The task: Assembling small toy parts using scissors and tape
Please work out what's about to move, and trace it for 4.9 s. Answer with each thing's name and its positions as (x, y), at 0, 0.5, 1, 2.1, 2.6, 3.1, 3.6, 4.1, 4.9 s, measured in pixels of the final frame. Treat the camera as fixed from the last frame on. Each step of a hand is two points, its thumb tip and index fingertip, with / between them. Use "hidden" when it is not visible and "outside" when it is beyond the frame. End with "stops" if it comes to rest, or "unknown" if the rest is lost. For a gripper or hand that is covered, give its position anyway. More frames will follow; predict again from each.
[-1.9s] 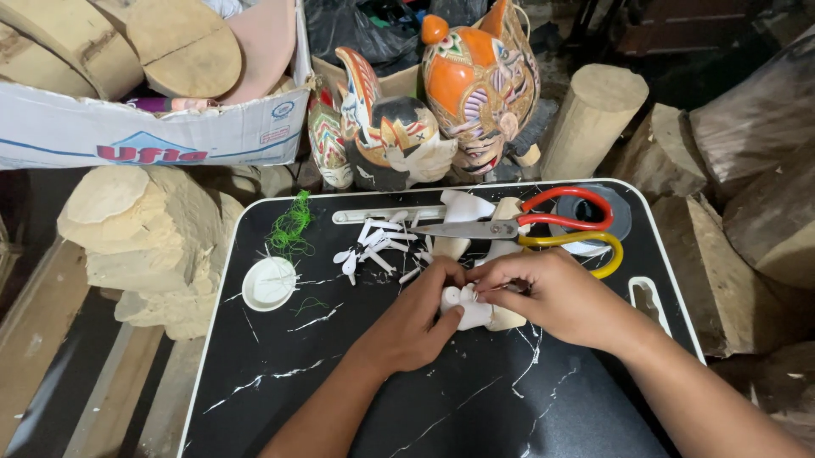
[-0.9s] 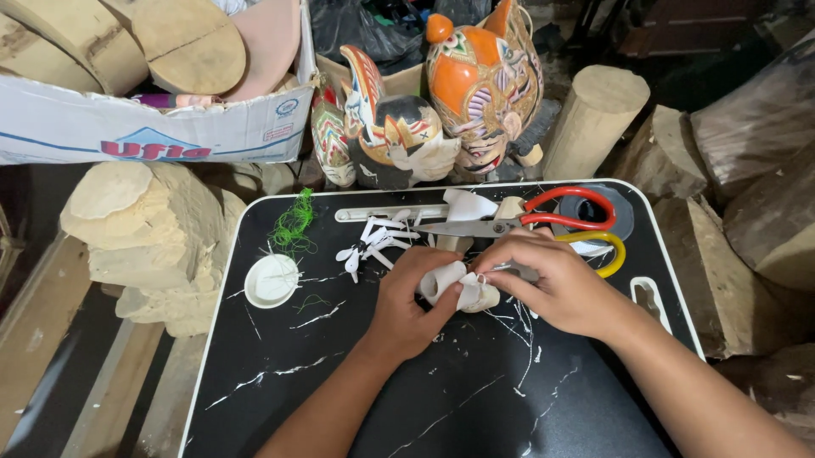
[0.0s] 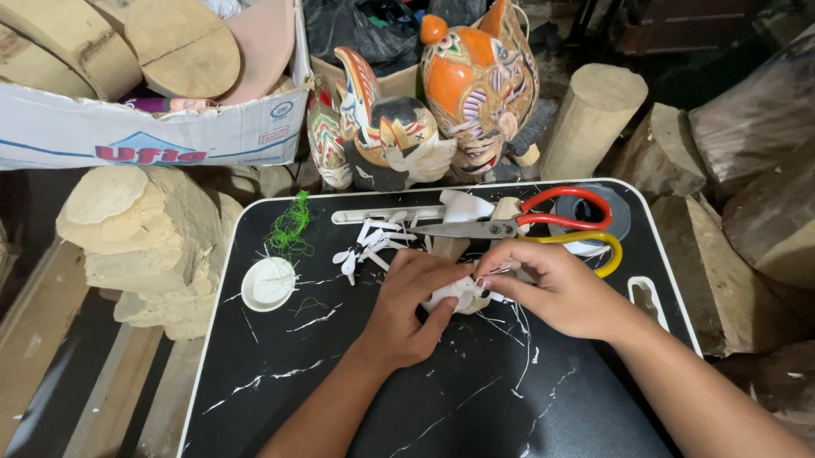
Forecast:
white wooden puppet torso: (456, 294) (443, 294) (437, 288) (436, 290) (438, 292) (440, 293) (440, 291) (444, 282) (443, 282)
white jointed puppet arm with string: (499, 294) (499, 296) (504, 294) (504, 289) (508, 290) (513, 284) (507, 288) (503, 290) (499, 292)
left hand: (457, 295)/(472, 262) (459, 283)/(460, 262) (456, 274)/(453, 256) (458, 279)/(456, 261) (461, 281)/(460, 265) (462, 284)/(461, 269) (459, 280)/(459, 265) (448, 273)/(461, 253) (441, 271)/(451, 263)
right hand: (492, 285)/(479, 278) (488, 282)/(479, 276) (483, 277)/(476, 271) (467, 292)/(465, 273) (468, 279)/(470, 278) (484, 271)/(481, 271) (517, 257)/(504, 254) (512, 263)/(503, 257) (503, 268)/(496, 261)

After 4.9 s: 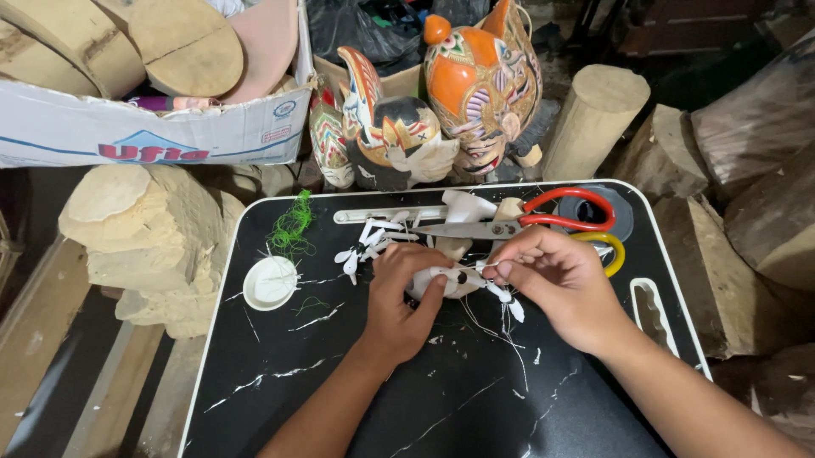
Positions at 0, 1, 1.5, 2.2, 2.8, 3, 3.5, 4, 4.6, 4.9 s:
white wooden puppet torso: (444, 282) (471, 300) (472, 301) (475, 299) (486, 293) (487, 296) (484, 297) (471, 295) stops
white jointed puppet arm with string: (500, 293) (510, 309) (511, 310) (517, 306) (533, 300) (533, 306) (532, 319) (530, 325) (528, 332) (533, 335)
left hand: (442, 271)/(453, 263) (461, 279)/(465, 270) (462, 276)/(465, 264) (465, 279)/(470, 261) (478, 284)/(476, 267) (474, 282)/(468, 266) (472, 280)/(477, 263) (462, 276)/(463, 260) (455, 270)/(458, 260) (456, 271)/(459, 262)
right hand: (504, 269)/(497, 262) (506, 257)/(497, 253) (506, 255)/(499, 251) (506, 246)/(498, 243) (512, 248)/(506, 243) (507, 250)/(502, 248) (501, 271)/(494, 264) (472, 302)/(471, 297) (488, 278)/(486, 273) (486, 276)/(482, 267)

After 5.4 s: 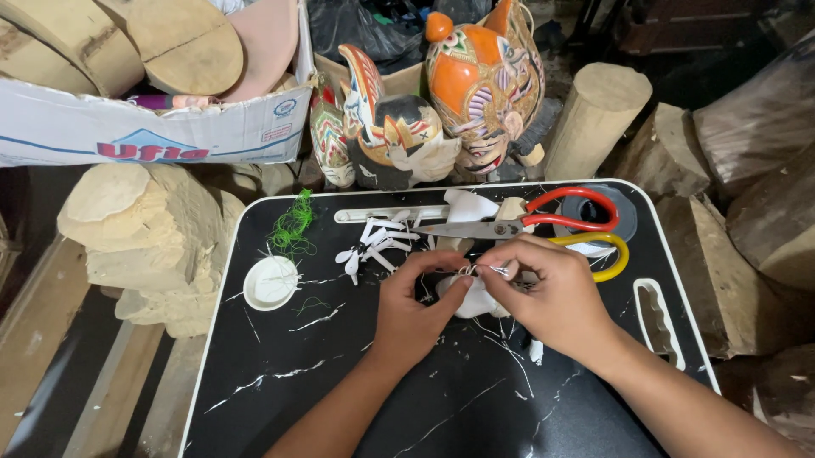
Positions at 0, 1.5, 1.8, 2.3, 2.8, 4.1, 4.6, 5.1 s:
right hand: (484, 275)/(480, 268) (482, 281)/(476, 279) (482, 279)/(475, 275) (480, 269)/(480, 257) (478, 268)/(498, 268) (475, 272)/(475, 263) stops

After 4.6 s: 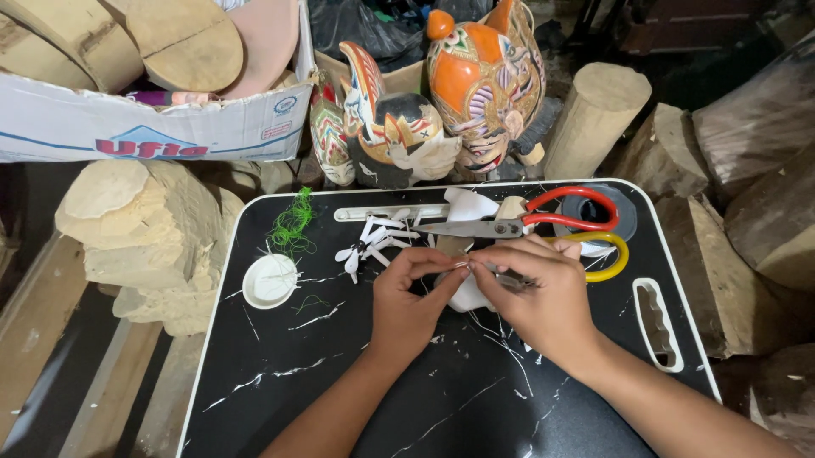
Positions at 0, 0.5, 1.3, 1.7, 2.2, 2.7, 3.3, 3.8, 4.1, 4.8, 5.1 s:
white jointed puppet arm with string: (525, 342) hidden hidden hidden (496, 326) (490, 319) (485, 324) (497, 327) (498, 326) (495, 316) (493, 315)
left hand: (463, 274)/(448, 261) (463, 270)/(454, 255) (459, 269)/(463, 257) (457, 270)/(463, 261) (459, 271)/(465, 259) (460, 269)/(459, 241) (457, 270)/(455, 237) (473, 281)/(462, 248) (478, 302)/(466, 243) (475, 297)/(467, 249) (478, 298)/(472, 256)
right hand: (474, 265)/(467, 260) (476, 265)/(470, 260) (472, 267)/(472, 269) (474, 263)/(473, 265) (475, 265)/(476, 273) (473, 269)/(467, 269) (474, 276)/(472, 271) (471, 278)/(475, 273) (474, 275)/(477, 274) (480, 275)/(478, 263) (480, 274)/(479, 262)

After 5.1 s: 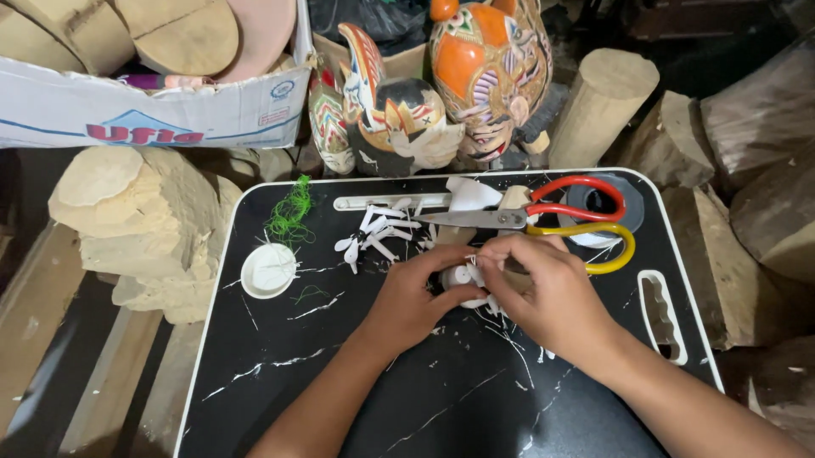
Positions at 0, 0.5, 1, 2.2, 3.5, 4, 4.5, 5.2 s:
white wooden puppet torso: (465, 281) (465, 282) (467, 282) (479, 285) (489, 288) stops
white jointed puppet arm with string: (497, 309) (496, 306) (492, 300) (539, 332) (529, 286) (525, 277) (517, 270) (505, 250)
left hand: (480, 292)/(474, 249) (473, 280)/(473, 250) (474, 281)/(473, 255) (469, 277)/(467, 258) (470, 285)/(469, 263) stops
right hand: (483, 268)/(482, 255) (481, 273)/(472, 249) (499, 289)/(474, 248) (486, 265)/(478, 262) (529, 242)/(499, 257) (520, 292)/(507, 268) (544, 285)/(504, 261) (519, 260)/(499, 231)

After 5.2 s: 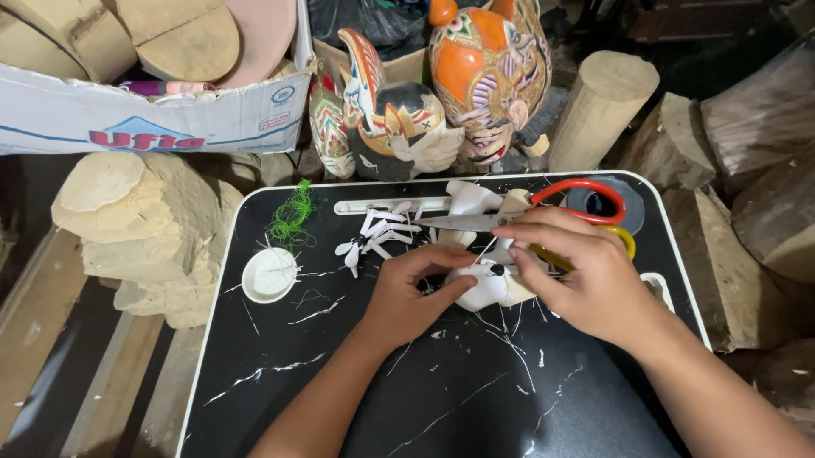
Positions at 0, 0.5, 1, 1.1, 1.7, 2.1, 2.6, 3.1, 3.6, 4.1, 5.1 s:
white jointed puppet arm with string: (504, 252) (502, 257) (507, 259) (506, 259) (502, 259) (506, 257) (502, 256) (501, 258) (503, 258) (502, 259) (518, 270)
left hand: (469, 285)/(468, 268) (469, 280)/(471, 253) (467, 279)/(469, 255) (468, 279)/(469, 250) (481, 283)/(476, 255) (474, 276)/(474, 254) (469, 274)/(468, 245) (469, 274)/(477, 265) (464, 273)/(472, 263) (465, 272)/(474, 255) (465, 273)/(468, 250)
right hand: (519, 262)/(499, 233) (522, 253)/(492, 236) (517, 256)/(492, 235) (516, 256)/(493, 235) (515, 259)/(489, 236) (518, 257)/(493, 230) (514, 261)/(490, 234) (514, 258)/(491, 233) (514, 258)/(491, 235) (516, 258)/(491, 238) (506, 280)/(487, 262)

